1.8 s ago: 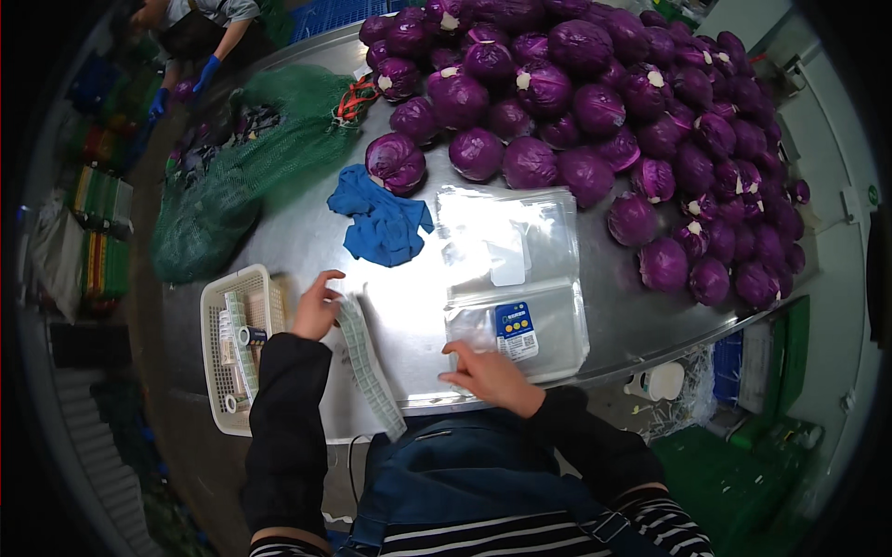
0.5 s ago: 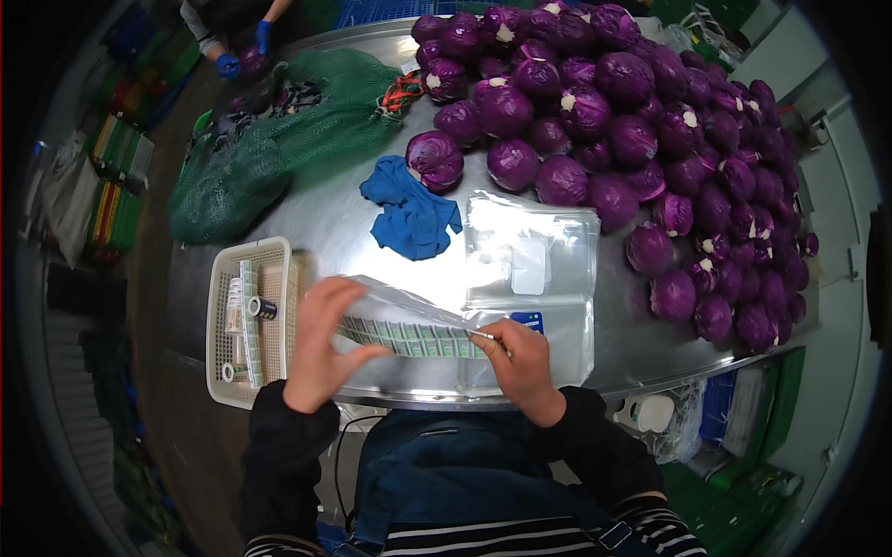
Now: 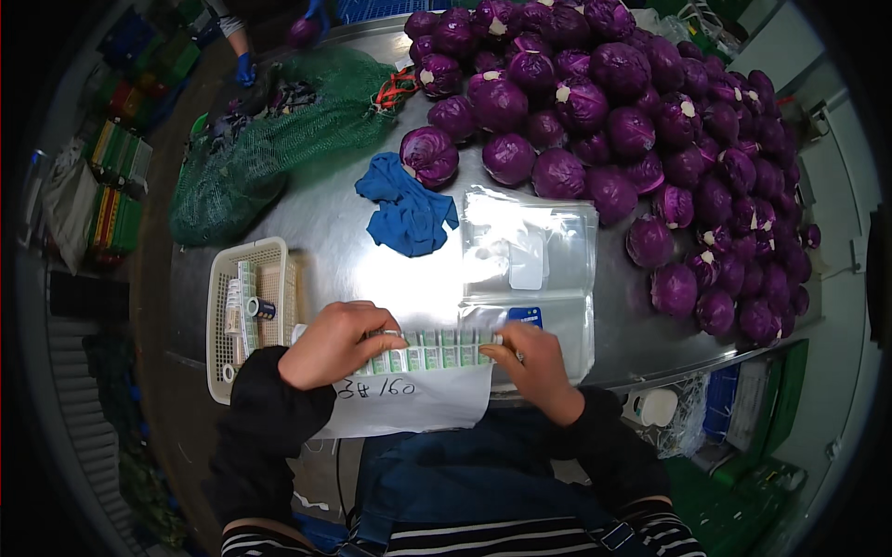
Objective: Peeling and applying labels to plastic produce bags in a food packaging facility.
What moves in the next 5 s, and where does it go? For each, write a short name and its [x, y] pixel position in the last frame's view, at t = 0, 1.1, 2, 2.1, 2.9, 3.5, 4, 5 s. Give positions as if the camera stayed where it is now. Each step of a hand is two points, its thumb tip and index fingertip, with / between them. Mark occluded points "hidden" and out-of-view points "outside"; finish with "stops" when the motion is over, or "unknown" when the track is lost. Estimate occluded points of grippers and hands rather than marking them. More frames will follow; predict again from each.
white backing sheet with green labels: [407, 379] [362, 340] [362, 307] [362, 307] [362, 307] [362, 307] [362, 307] [379, 327]
clear plastic bags with blue label: [544, 331] [544, 331] [532, 333] [527, 333] stops
strip of small green stickers: hidden [542, 342] [524, 325] [522, 321] [518, 318] [521, 321] [524, 323] hidden
left hand: [398, 349]/[389, 338] [430, 319]/[434, 308] [488, 354]/[487, 341] [485, 357]/[483, 345] [487, 363]/[490, 348] [488, 352]/[486, 340] [452, 276]/[453, 285] [373, 281]/[365, 245]
right hand: [481, 353]/[499, 339] [534, 321]/[541, 328] [519, 312]/[528, 310] [528, 311]/[539, 308] [524, 313]/[530, 301] [516, 314]/[524, 305] [520, 311]/[527, 306] [434, 339]/[446, 306]

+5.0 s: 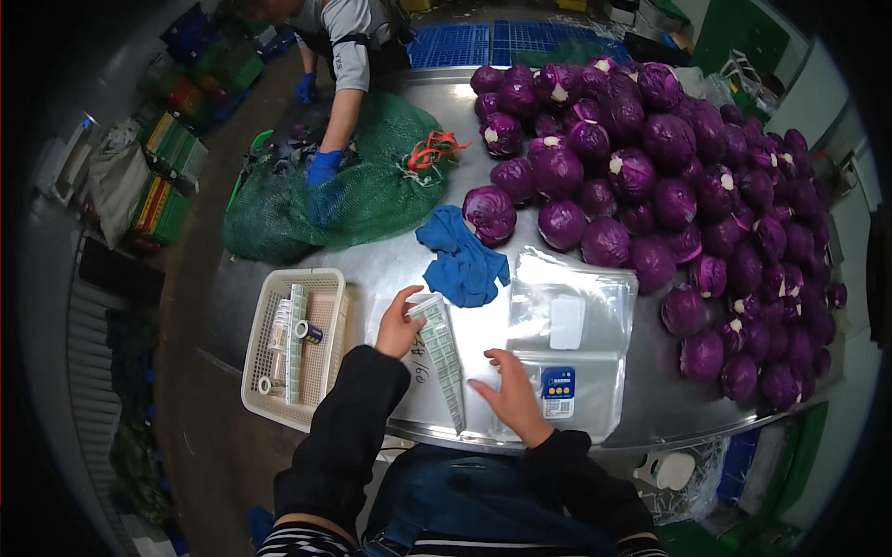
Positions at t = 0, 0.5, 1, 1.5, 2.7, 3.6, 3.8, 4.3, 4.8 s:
white backing sheet with green labels: [429, 365] [416, 344] [439, 382] [446, 376] [435, 389] [410, 354] stops
strip of small green stickers: hidden hidden hidden hidden [566, 397] [565, 380] [560, 383] [570, 383] [561, 364]
left hand: [427, 322]/[424, 287] [386, 337]/[384, 288] [389, 323]/[385, 327] [409, 310]/[407, 314] [460, 329]/[464, 314] [501, 320]/[507, 326] [514, 351]/[513, 347] [516, 349]/[516, 355] [520, 405]/[520, 395]
right hand: [477, 383]/[493, 354] [466, 374]/[468, 360] [489, 381]/[495, 376] [490, 381]/[497, 383] [560, 378]/[563, 384] [570, 376]/[569, 376] [558, 373]/[562, 370] [573, 380]/[579, 373] [565, 366]/[573, 356]

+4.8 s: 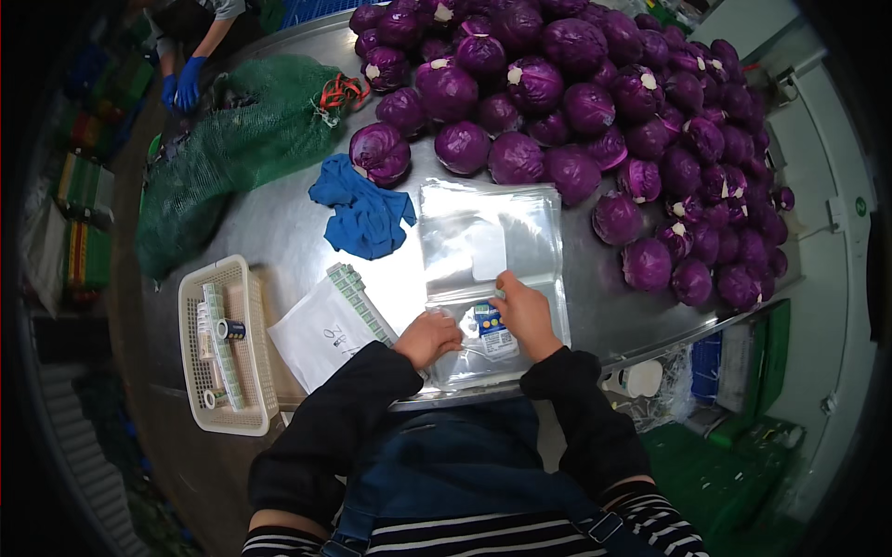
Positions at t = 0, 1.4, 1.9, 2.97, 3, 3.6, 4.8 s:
white backing sheet with green labels: [329, 329] [329, 329] [366, 348] [337, 328] stops
strip of small green stickers: hidden hidden hidden [490, 327] [488, 324] [491, 318] [494, 304]
left hand: [461, 351]/[458, 340] [462, 346]/[459, 337] [337, 282]/[321, 269] [420, 324]/[420, 309] [437, 340]/[438, 325] [425, 273]/[419, 281] [464, 355]/[461, 344]
right hand: [498, 301]/[504, 288] [498, 298]/[504, 286] [428, 314]/[438, 297] [477, 310]/[487, 307] [478, 311]/[489, 308] [486, 313]/[494, 303] [496, 307]/[506, 292]

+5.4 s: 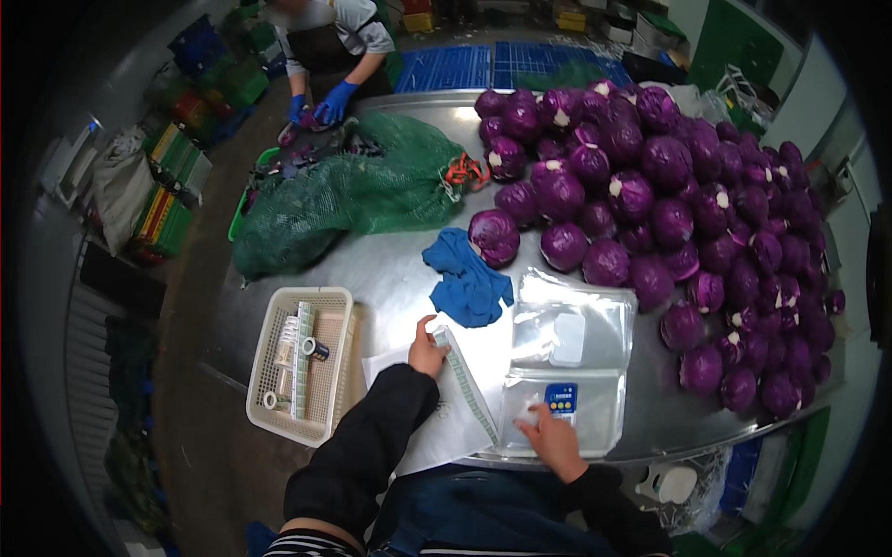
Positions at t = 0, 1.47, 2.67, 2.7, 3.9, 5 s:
white backing sheet with green labels: [446, 404] [461, 370] [482, 411] [483, 413] [470, 382] [470, 382]
strip of small green stickers: hidden hidden hidden hidden [553, 400] [568, 410]
left hand: [445, 345]/[430, 315] [376, 356]/[372, 338] [462, 383]/[457, 374] [465, 385]/[461, 375] [521, 433]/[527, 419] [457, 294]/[455, 290]
right hand: [521, 422]/[535, 410] [531, 370]/[534, 360] [521, 392]/[530, 364] [513, 397]/[518, 367] [557, 390]/[567, 392] [568, 398]/[568, 397]

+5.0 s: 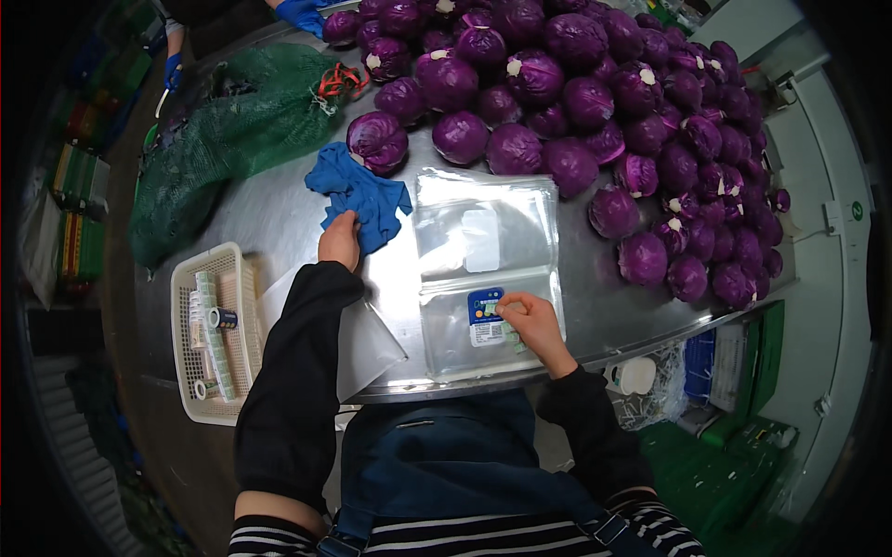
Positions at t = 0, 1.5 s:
strip of small green stickers: [503, 323] [482, 298]
left hand: [356, 216]/[353, 212] [462, 346]/[459, 333]
right hand: [500, 309]/[500, 308] [492, 290]/[500, 278]

